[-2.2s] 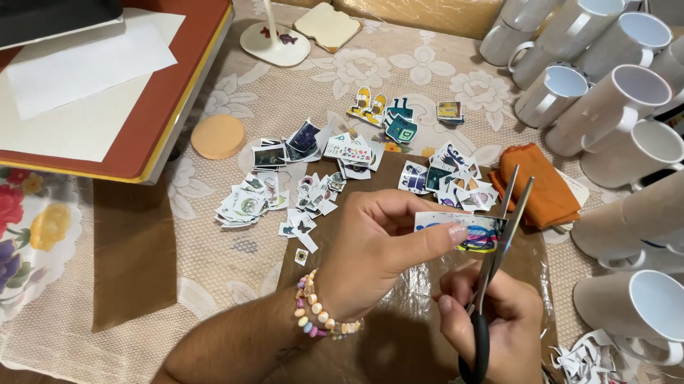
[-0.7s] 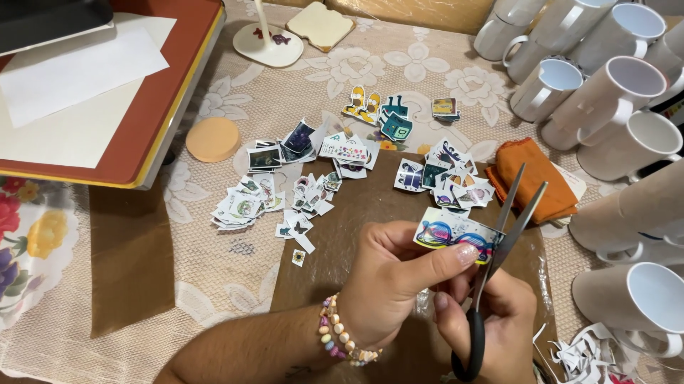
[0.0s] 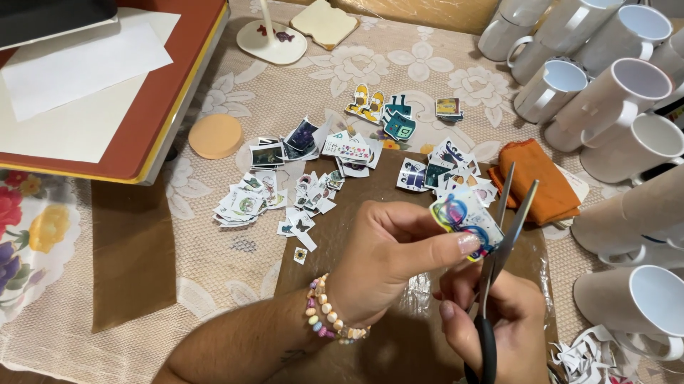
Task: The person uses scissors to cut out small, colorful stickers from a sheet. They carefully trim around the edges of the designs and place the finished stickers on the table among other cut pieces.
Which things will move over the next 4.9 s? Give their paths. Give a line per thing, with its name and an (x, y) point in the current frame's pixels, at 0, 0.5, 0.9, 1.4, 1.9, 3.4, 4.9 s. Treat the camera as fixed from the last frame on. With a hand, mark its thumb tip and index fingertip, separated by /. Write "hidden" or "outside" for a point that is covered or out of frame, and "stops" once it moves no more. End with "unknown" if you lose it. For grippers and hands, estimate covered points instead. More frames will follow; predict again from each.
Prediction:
black-handled scissors: (488, 277) (479, 278) (475, 277) (478, 280) (481, 275) (480, 274) (476, 292)
colorful eyeglasses sticker: (466, 224) (474, 217) (477, 218) (479, 228) (475, 226) (482, 223) (471, 245)
left hand: (475, 243)/(466, 251) (468, 234)/(461, 228) (464, 231)/(461, 218) (468, 244)/(462, 228) (471, 239)/(458, 243) (466, 234)/(466, 223) (457, 251)/(455, 237)
right hand: (441, 302)/(461, 316) (433, 305)/(458, 323) (429, 306)/(456, 323) (434, 306)/(458, 319) (435, 302)/(458, 320) (435, 301)/(458, 318) (442, 320)/(466, 329)

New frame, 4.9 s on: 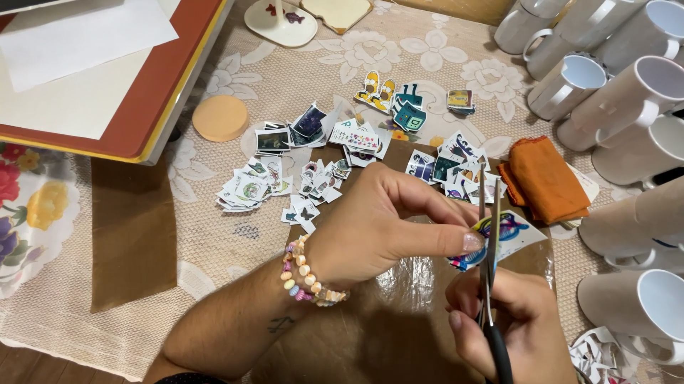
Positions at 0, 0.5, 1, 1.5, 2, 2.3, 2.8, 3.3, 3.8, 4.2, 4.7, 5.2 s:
black-handled scissors: (487, 288) (491, 285) (488, 286) (489, 286) (493, 283) (502, 282) (503, 283) (509, 281) (513, 280) (510, 277) stops
colorful eyeglasses sticker: (489, 240) (492, 246) (489, 252) (490, 254) (496, 251) (501, 247) (501, 250) (506, 248) stops
left hand: (474, 245)/(473, 231) (476, 241)/(476, 228) (476, 250)/(478, 238) (474, 250)/(479, 239) (478, 253)/(480, 239) (489, 251)/(488, 239) (491, 252)/(491, 242) (494, 249)/(490, 246) (504, 257)/(493, 265) (507, 257)/(493, 270) (507, 257)/(498, 271) (490, 236)/(496, 221)
right hand: (451, 314)/(475, 324) (455, 319)/(479, 326) (455, 317)/(481, 326) (455, 318)/(478, 326) (456, 312)/(473, 321) (463, 310)/(476, 318) (464, 307)/(479, 321) (465, 307)/(479, 318) (469, 305)/(484, 321) (466, 301)/(486, 318) (464, 301)/(484, 315) (457, 294)/(480, 311)

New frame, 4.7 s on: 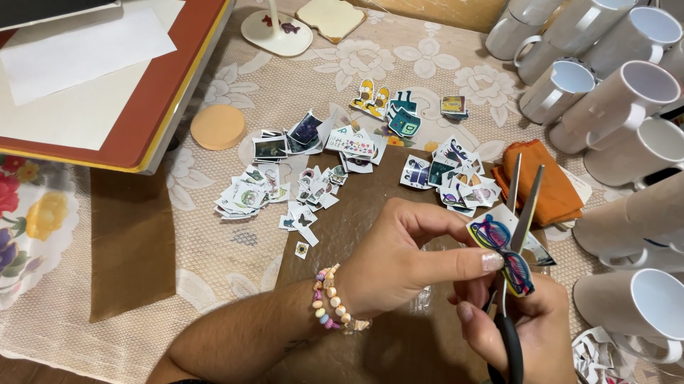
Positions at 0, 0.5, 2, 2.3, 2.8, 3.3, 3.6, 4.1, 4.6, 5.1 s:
black-handled scissors: (503, 277) (500, 277) (511, 291) (513, 295) (512, 298) (509, 302) (508, 302) (506, 302) (510, 289) (510, 289)
colorful eyeglasses sticker: (501, 253) (499, 254) (492, 274) (487, 278) (483, 284) (479, 293) (479, 294) (479, 297) (490, 289) (480, 280)
left hand: (498, 261)/(490, 274) (482, 240)/(487, 225) (479, 258)/(480, 245) (477, 265)/(476, 247) (477, 268)/(474, 252) (478, 279)/(477, 266) (478, 279)/(477, 266) (480, 282)/(478, 269) (486, 271)/(486, 254) (484, 264)/(487, 248)
right hand: (459, 304)/(479, 318) (452, 298)/(474, 314) (466, 320)/(477, 329) (470, 324)/(477, 334) (481, 334)/(494, 345) (476, 329)/(482, 334) (474, 330)/(480, 333) (475, 328)/(481, 334) (472, 316)/(483, 332) (475, 318)/(497, 333)

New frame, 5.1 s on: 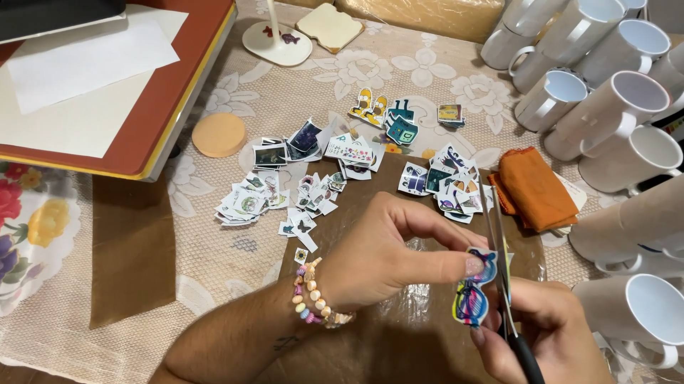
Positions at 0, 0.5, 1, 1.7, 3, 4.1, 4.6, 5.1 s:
black-handled scissors: (504, 294) (503, 293) (508, 289) (497, 293) (500, 299) (502, 295) (499, 296) (560, 274)
colorful eyeglasses sticker: (474, 285) (457, 270) (465, 239) (470, 251) (472, 262) (476, 257) (447, 247) (464, 250)
left hand: (478, 269)/(481, 254) (474, 255)/(478, 241) (479, 256)/(474, 234) (469, 252)/(467, 246) (472, 265)/(467, 260) (473, 257)/(472, 248) (470, 249)/(472, 243) (475, 255)/(479, 248)
right hand: (470, 323)/(493, 338) (472, 325)/(501, 340) (470, 320)/(494, 336) (462, 323)/(486, 332) (462, 328)/(494, 338) (466, 324)/(495, 339) (469, 326)/(500, 341) (497, 299)/(524, 304)

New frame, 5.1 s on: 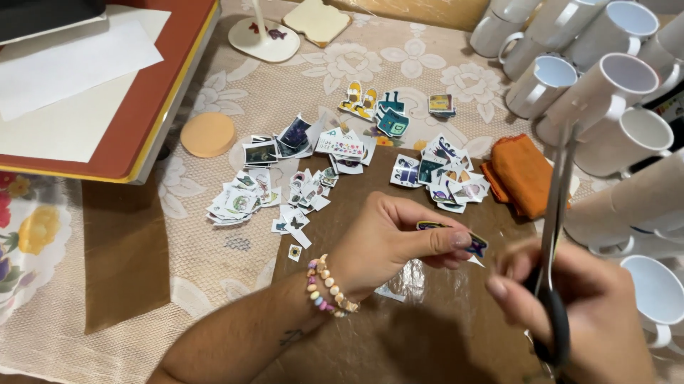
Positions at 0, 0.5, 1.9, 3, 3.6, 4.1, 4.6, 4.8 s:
black-handled scissors: (550, 256) (487, 261) (400, 346) (448, 279) (473, 289) stops
colorful eyeglasses sticker: (453, 237) (435, 253) (391, 220) (421, 234) (448, 251) (452, 257) stops
left hand: (464, 241)/(469, 233) (396, 229)/(406, 243) (389, 227)/(394, 221) (436, 249)/(436, 245) (463, 262)/(469, 259) (468, 268)/(474, 260) stops
right hand: (488, 284)/(515, 287) (446, 269)/(462, 275) (377, 355)/(368, 297) (410, 314)/(425, 283) (431, 309)/(449, 304) (427, 304)/(448, 308) (429, 304)/(451, 309) (429, 300)/(453, 311)

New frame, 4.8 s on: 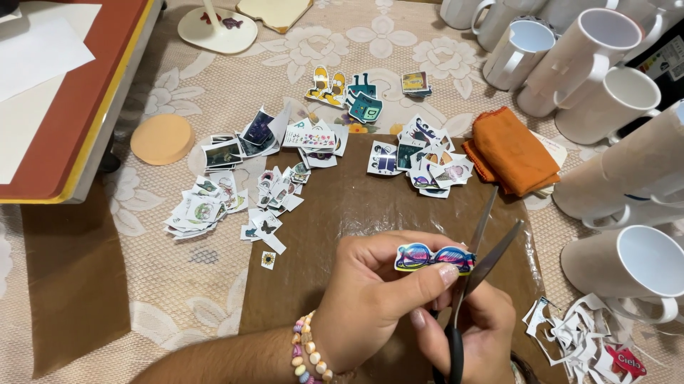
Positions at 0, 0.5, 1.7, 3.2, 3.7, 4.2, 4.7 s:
colorful eyeglasses sticker: (434, 259) (433, 259) (429, 266) (437, 269) (450, 273) (450, 281) (428, 264)
left hand: (453, 270)/(459, 258) (454, 273)/(461, 257) (447, 283)/(438, 291) (446, 268)/(446, 270) (453, 275)/(448, 286) (454, 281)/(450, 284) (445, 262)/(442, 261)
right hand: (413, 308)/(442, 317) (417, 309)/(443, 313) (420, 324)/(440, 327) (425, 316)/(448, 319) (426, 311)/(448, 317) (429, 311)/(435, 279) (422, 310)/(449, 319)

